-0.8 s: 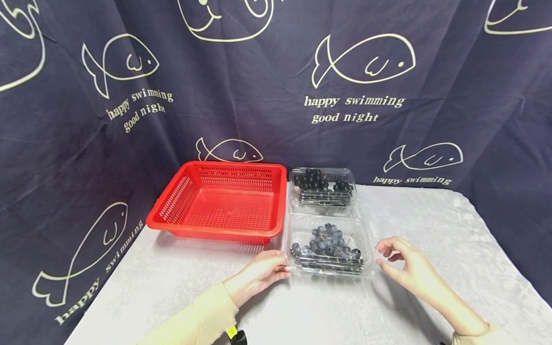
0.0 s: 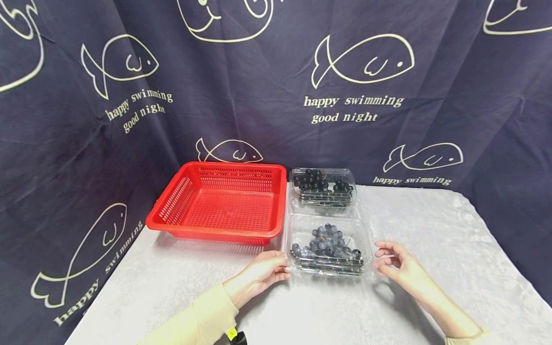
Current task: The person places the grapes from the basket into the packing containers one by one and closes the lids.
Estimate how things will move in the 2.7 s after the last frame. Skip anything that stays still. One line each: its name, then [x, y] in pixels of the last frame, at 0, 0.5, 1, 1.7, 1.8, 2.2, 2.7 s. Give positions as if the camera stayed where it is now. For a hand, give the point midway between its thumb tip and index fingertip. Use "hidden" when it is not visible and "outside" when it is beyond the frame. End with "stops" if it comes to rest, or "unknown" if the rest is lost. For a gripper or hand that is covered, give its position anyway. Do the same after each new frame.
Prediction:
right hand: [382, 256] [379, 261] [377, 263] [376, 273] stops

